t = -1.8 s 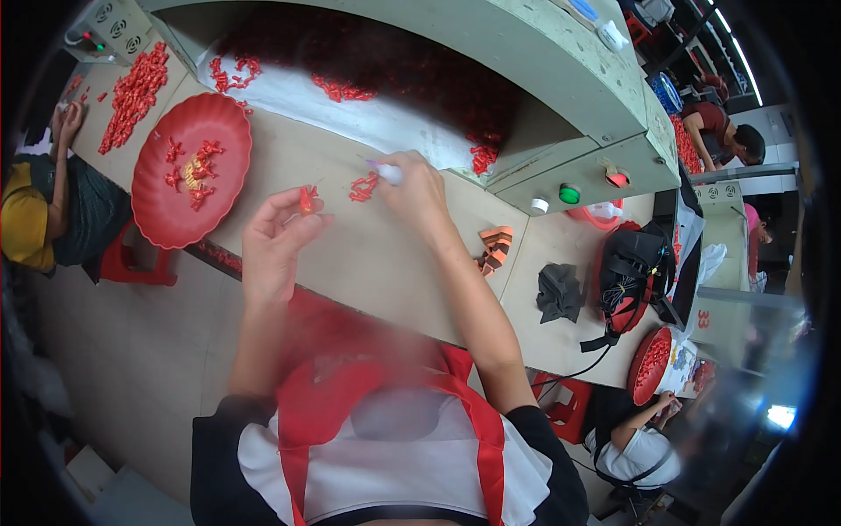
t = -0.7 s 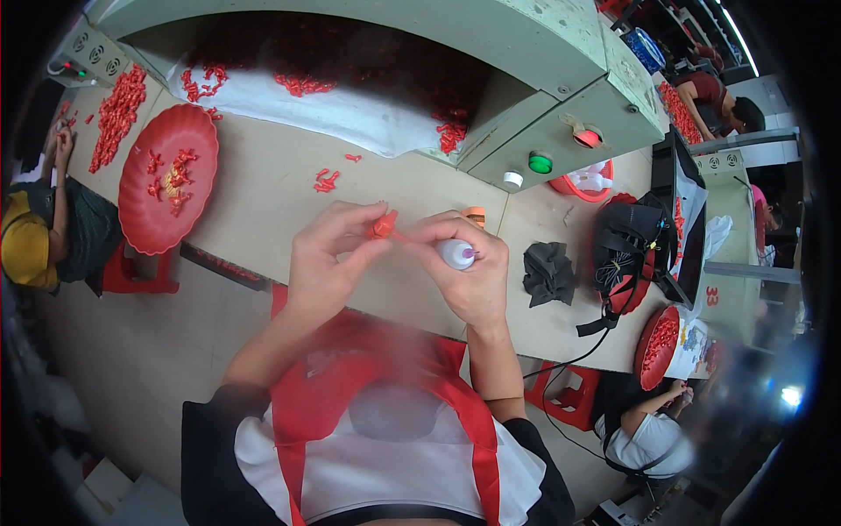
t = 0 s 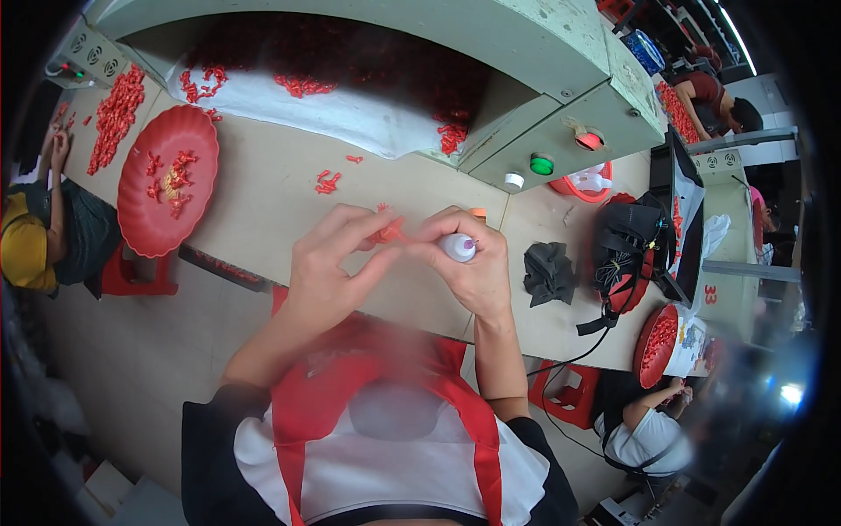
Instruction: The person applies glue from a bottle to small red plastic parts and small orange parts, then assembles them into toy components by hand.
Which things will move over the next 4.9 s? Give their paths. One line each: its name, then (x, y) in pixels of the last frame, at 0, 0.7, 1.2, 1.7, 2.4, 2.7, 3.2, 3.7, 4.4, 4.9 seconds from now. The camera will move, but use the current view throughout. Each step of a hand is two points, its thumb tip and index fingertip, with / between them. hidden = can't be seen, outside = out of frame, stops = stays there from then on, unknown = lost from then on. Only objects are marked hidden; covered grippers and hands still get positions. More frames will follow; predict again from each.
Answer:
glue bottle with purple nozzle: (457, 246) (462, 248) (401, 236) (398, 229) (479, 234) (469, 232) (465, 223) (464, 219) (453, 217) (435, 220)
red plastic toy figure: (388, 231) (408, 240) (378, 227) (381, 217) (397, 204) (385, 206) (367, 196) (350, 187) (168, 181) hidden
left hand: (388, 251)/(393, 212) (399, 260)/(407, 235) (359, 217)/(383, 213) (368, 203)/(381, 205) (368, 193)/(404, 192) (352, 195)/(393, 192) unknown
right hand: (411, 248)/(426, 241) (410, 266)/(433, 229) (382, 245)/(396, 222) (392, 239)/(390, 204) (430, 235)/(449, 202) (426, 228)/(443, 202) (428, 218)/(439, 198) (431, 214)/(437, 198) (423, 213)/(427, 199) (403, 215)/(412, 205)

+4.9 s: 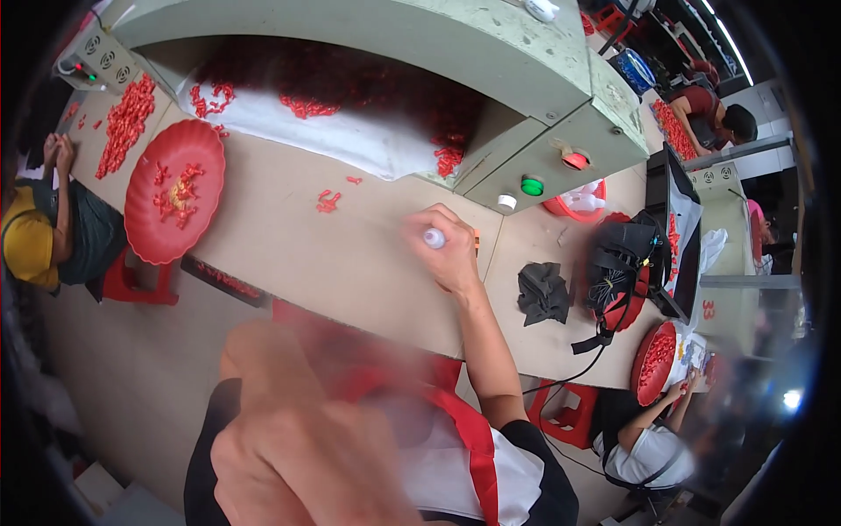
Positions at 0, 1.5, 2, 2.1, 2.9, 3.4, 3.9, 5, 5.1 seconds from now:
glue bottle with purple nozzle: (434, 238) (457, 252) (470, 280) (481, 287) (470, 330) (473, 331) (476, 324) (430, 129) (438, 144)
red plastic toy figure: hidden (414, 244) (394, 242) (395, 252) (397, 251) (400, 255) (400, 256) (318, 224) (327, 225)
left hand: outside (404, 242)/(416, 234) (387, 254)/(398, 217) (386, 261)/(399, 222) (387, 263)/(395, 230) (388, 260)/(400, 232) (389, 261)/(404, 232) (310, 229)/(315, 203) (316, 228)/(321, 203)
right hand: (403, 233)/(412, 223) (423, 246)/(427, 226) (451, 286)/(476, 247) (465, 300)/(491, 265) (455, 319)/(470, 296) (456, 320)/(469, 296) (459, 315)/(472, 292) (433, 136)/(434, 127) (416, 153)/(415, 147)

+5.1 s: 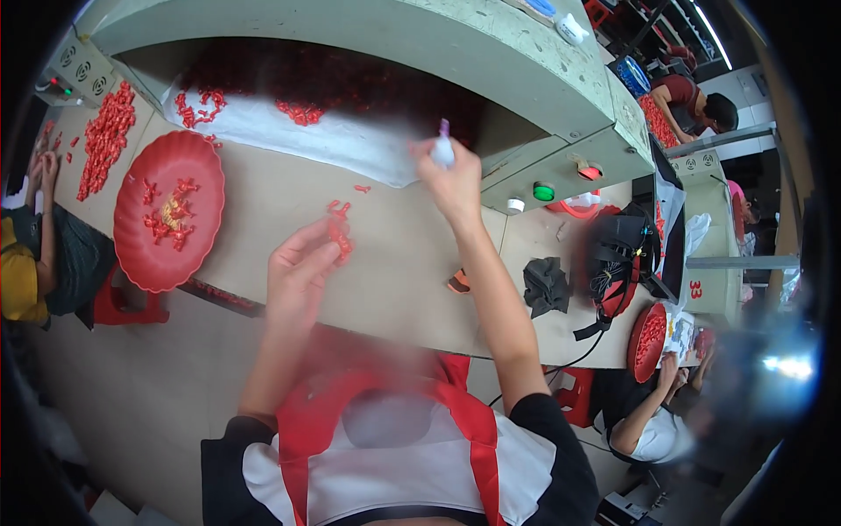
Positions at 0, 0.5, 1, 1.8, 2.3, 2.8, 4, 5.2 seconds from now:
glue bottle with purple nozzle: (443, 150) (475, 277) (448, 304) (467, 312) (479, 313) (477, 264) (474, 265) (525, 282)
red plastic toy figure: (340, 241) (416, 248) (426, 253) (429, 265) (418, 282) (409, 278) (403, 259) (418, 262)
orange and brown striped cloth: (459, 280) (459, 280) (459, 280) (459, 280) (459, 280) (459, 280) (476, 245) (471, 245)
left hand: (330, 245)/(332, 217) (411, 261)/(414, 233) (414, 263)/(420, 238) (414, 275)/(430, 252) (407, 281)/(418, 267) (400, 268)/(420, 263) (383, 254)/(415, 244) (404, 269)/(420, 246)
right hand: (421, 160)/(419, 153) (444, 269)/(448, 254) (448, 287)/(454, 271) (446, 292)/(454, 282) (452, 305)/(452, 293) (445, 276)/(442, 271) (458, 268)/(468, 257) (499, 276)/(510, 258)

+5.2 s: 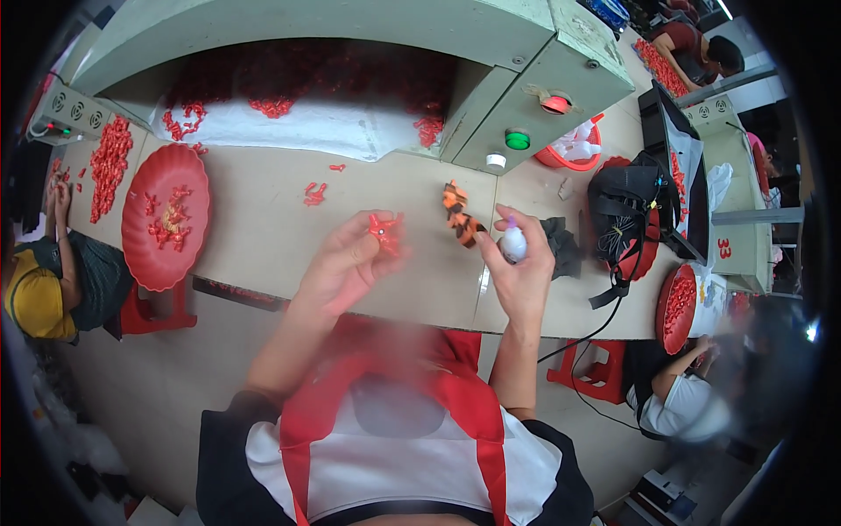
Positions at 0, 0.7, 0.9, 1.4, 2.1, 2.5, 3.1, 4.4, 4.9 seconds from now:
glue bottle with purple nozzle: (513, 243) (458, 311) (452, 311) (448, 306) (449, 304) (413, 226) (360, 180) (426, 238) (423, 235)
red plastic toy figure: (385, 233) (375, 227) (371, 228) (370, 230) (372, 232) (296, 214) (293, 228) (366, 243) (368, 245)
left hand: (370, 241)/(386, 216) (381, 247)/(372, 211) (376, 248)/(369, 215) (376, 251)/(370, 220) (377, 254)/(371, 223) (306, 236)/(296, 209) (299, 245)/(291, 220) (366, 254)/(365, 226) (370, 256)/(371, 228)
right hand: (482, 240)/(492, 219) (436, 305)/(451, 275) (434, 305)/(445, 275) (428, 302)/(436, 272) (426, 299)/(435, 271) (399, 239)/(401, 216) (345, 196)/(354, 189) (389, 259)/(397, 242) (384, 264)/(397, 240)

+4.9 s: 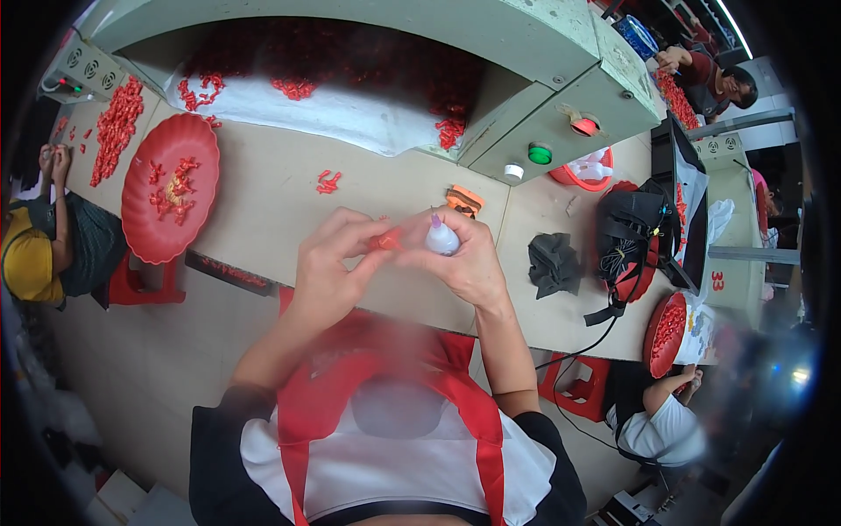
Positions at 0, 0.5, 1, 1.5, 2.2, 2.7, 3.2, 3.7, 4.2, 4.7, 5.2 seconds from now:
glue bottle with purple nozzle: (442, 238) (404, 227) (418, 216) (460, 239) (447, 254) (439, 257) (442, 254) (497, 306) (479, 313) stops
red plastic toy figure: (385, 241) (372, 234) (388, 219) (414, 231) (411, 236) (404, 246) (399, 249) (387, 236) (385, 245) stops
left hand: (385, 251)/(391, 224) (371, 247)/(378, 225) (384, 232)/(387, 208) (409, 243)/(415, 215) (390, 225)/(422, 225) (377, 228)/(418, 231) (372, 236)/(418, 238) (397, 266)/(389, 219) (395, 272)/(388, 226) stops
right hand: (399, 262)/(414, 239) (384, 253)/(401, 225) (391, 244)/(405, 225) (422, 253)/(434, 232) (413, 270)/(425, 222) (409, 271)/(414, 227) (417, 272)/(423, 222) (472, 316)/(492, 277) (460, 313)/(472, 286) (456, 310)/(467, 286) (455, 310)/(465, 286)

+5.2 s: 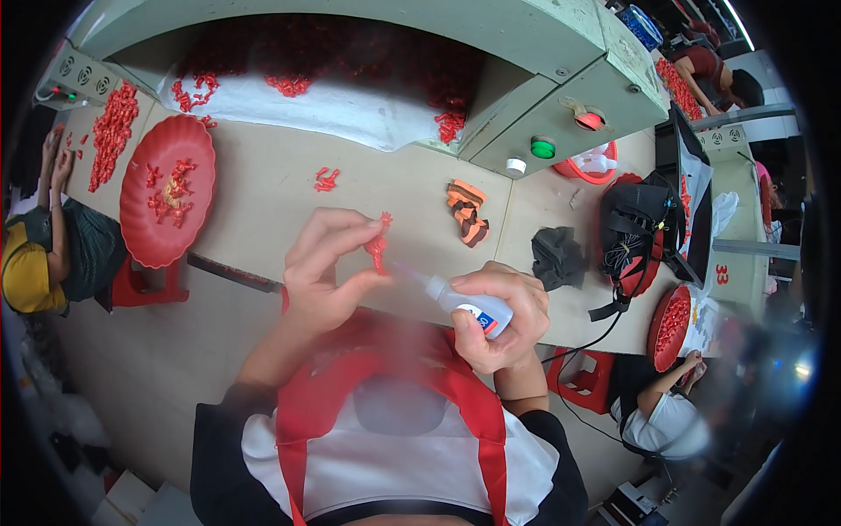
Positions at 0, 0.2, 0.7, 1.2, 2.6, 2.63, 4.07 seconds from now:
glue bottle with purple nozzle: (476, 309) (475, 309) (475, 309) (475, 303) (471, 277) (462, 283) (503, 261)
red plastic toy figure: (377, 243) (378, 244) (376, 245) (375, 239) (401, 254) (396, 257) (406, 245)
orange and brown striped cloth: (467, 212) (467, 212) (467, 212) (467, 212) (423, 248) (413, 251) (447, 213)
left hand: (391, 274)/(380, 224) (392, 276)/(380, 226) (391, 282)/(376, 226) (390, 279)/(377, 219) (393, 264)/(411, 237) (404, 270)/(413, 239) (361, 218)/(414, 228)

